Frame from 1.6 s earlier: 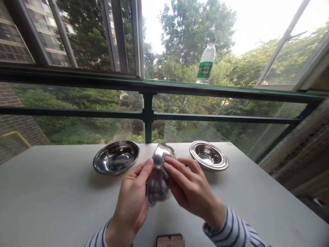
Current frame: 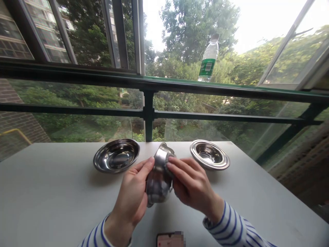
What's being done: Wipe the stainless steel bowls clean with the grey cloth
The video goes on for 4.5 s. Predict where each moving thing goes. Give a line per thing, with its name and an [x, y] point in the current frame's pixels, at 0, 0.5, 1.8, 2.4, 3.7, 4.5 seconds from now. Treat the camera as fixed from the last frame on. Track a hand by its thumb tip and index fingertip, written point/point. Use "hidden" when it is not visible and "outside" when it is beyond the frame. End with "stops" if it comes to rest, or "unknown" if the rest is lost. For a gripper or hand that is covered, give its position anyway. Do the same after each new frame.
small scalloped stainless steel bowl: [160, 174] [162, 168] [162, 173] [161, 167] [166, 173] [167, 174]
grey cloth: [170, 167] [170, 174] [180, 173] [170, 169] [172, 167] [185, 175]
left hand: [159, 159]/[160, 160] [161, 160]/[164, 159] [160, 160]/[164, 160] [156, 156]/[160, 158] [164, 166]/[166, 164] [162, 166]/[166, 167]
right hand: [172, 184]/[162, 171] [169, 189]/[159, 177] [180, 171]/[169, 159] [170, 187]/[159, 178] [181, 174]/[170, 165] [184, 169]/[173, 160]

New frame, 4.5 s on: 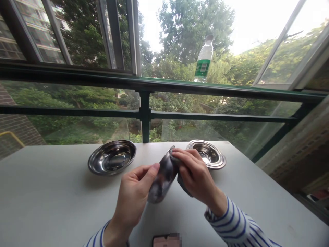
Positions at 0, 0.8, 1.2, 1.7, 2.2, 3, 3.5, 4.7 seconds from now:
small scalloped stainless steel bowl: [163, 176] [163, 177] [159, 175] [157, 171] [157, 166] [159, 168] [159, 173] [160, 176]
grey cloth: [180, 176] [180, 177] [179, 178] [170, 168] [170, 176] [171, 175] [166, 170] [167, 170]
left hand: [158, 167]/[163, 168] [159, 166]/[162, 169] [156, 162]/[158, 167] [151, 159]/[152, 167] [150, 158]/[153, 165] [156, 162]/[158, 168] [158, 162]/[162, 166] [161, 163]/[165, 161]
right hand: [180, 170]/[169, 161] [179, 169]/[168, 158] [178, 172]/[167, 161] [170, 187]/[158, 177] [161, 200]/[150, 193] [164, 193]/[153, 187] [170, 183]/[159, 173] [173, 183]/[161, 172]

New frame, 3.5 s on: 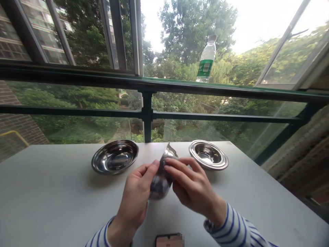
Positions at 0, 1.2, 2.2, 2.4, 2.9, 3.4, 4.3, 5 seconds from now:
grey cloth: [169, 169] [170, 169] [175, 173] [170, 169] [171, 170] [178, 175] [167, 169] [172, 174]
left hand: [161, 162]/[165, 166] [164, 163]/[168, 161] [167, 166]/[169, 162] [165, 165]/[169, 162] [166, 165]/[170, 163] [166, 167]/[169, 165] [162, 163]/[164, 159] [164, 165]/[165, 159]
right hand: [173, 183]/[162, 173] [176, 183]/[164, 172] [180, 175]/[170, 163] [178, 181]/[167, 169] [178, 178]/[168, 167] [182, 171]/[171, 161] [177, 180]/[164, 171] [178, 181]/[165, 174]

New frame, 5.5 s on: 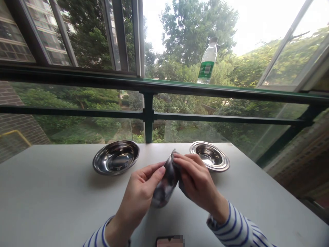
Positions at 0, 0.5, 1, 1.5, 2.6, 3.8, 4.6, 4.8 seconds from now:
small scalloped stainless steel bowl: [166, 179] [164, 179] [161, 176] [161, 171] [164, 172] [165, 176] [165, 178] [163, 176]
grey cloth: [179, 175] [172, 168] [172, 169] [172, 170] [172, 170] [173, 166] [183, 180] [170, 171]
left hand: [168, 169]/[170, 162] [167, 168]/[169, 160] [159, 162]/[161, 157] [156, 160]/[158, 155] [164, 164]/[168, 159] [165, 168]/[170, 165] [163, 165]/[167, 165] [162, 164]/[166, 165]
right hand: [184, 170]/[173, 161] [180, 178]/[168, 169] [174, 184]/[163, 174] [172, 189]/[161, 180] [178, 178]/[167, 167] [180, 174]/[170, 164] [184, 165]/[175, 156] [176, 180]/[165, 169]

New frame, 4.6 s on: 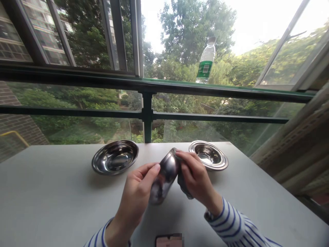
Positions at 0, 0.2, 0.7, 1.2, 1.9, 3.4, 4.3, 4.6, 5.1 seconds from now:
small scalloped stainless steel bowl: [164, 177] [162, 175] [162, 174] [160, 174] [160, 174] [166, 169] [165, 172] [165, 175] [162, 175]
grey cloth: [182, 179] [168, 170] [178, 178] [179, 174] [174, 172] [172, 166] [173, 167] [181, 173] [179, 177]
left hand: [162, 165]/[166, 164] [161, 163]/[165, 164] [160, 163]/[163, 167] [153, 158]/[155, 164] [153, 158]/[154, 162] [164, 167]/[171, 163] [164, 166]/[171, 164] [164, 165]/[171, 165] [160, 162]/[164, 163]
right hand: [183, 164]/[174, 155] [175, 178]/[164, 168] [179, 170]/[169, 158] [180, 168]/[171, 155] [166, 195]/[153, 186] [173, 181]/[164, 169] [174, 181]/[165, 169] [180, 167]/[172, 154] [178, 173]/[169, 159]

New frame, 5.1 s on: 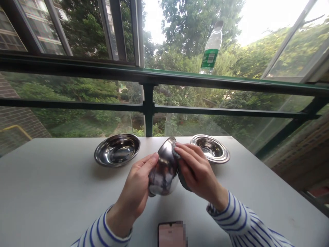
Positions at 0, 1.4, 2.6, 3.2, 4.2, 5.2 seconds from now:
small scalloped stainless steel bowl: [164, 167] [160, 167] [160, 174] [158, 176] [162, 169] [164, 170]
grey cloth: [180, 169] [171, 163] [179, 178] [168, 166] [174, 171] [179, 178]
left hand: [162, 154]/[166, 156] [159, 152]/[162, 155] [157, 151]/[162, 153] [157, 151]/[160, 155] [163, 153]/[169, 159] [167, 156]/[174, 158]
right hand: [180, 166]/[171, 152] [170, 178]/[160, 166] [177, 168]/[166, 157] [173, 179]/[161, 167] [177, 173]/[166, 161] [181, 165]/[171, 154]

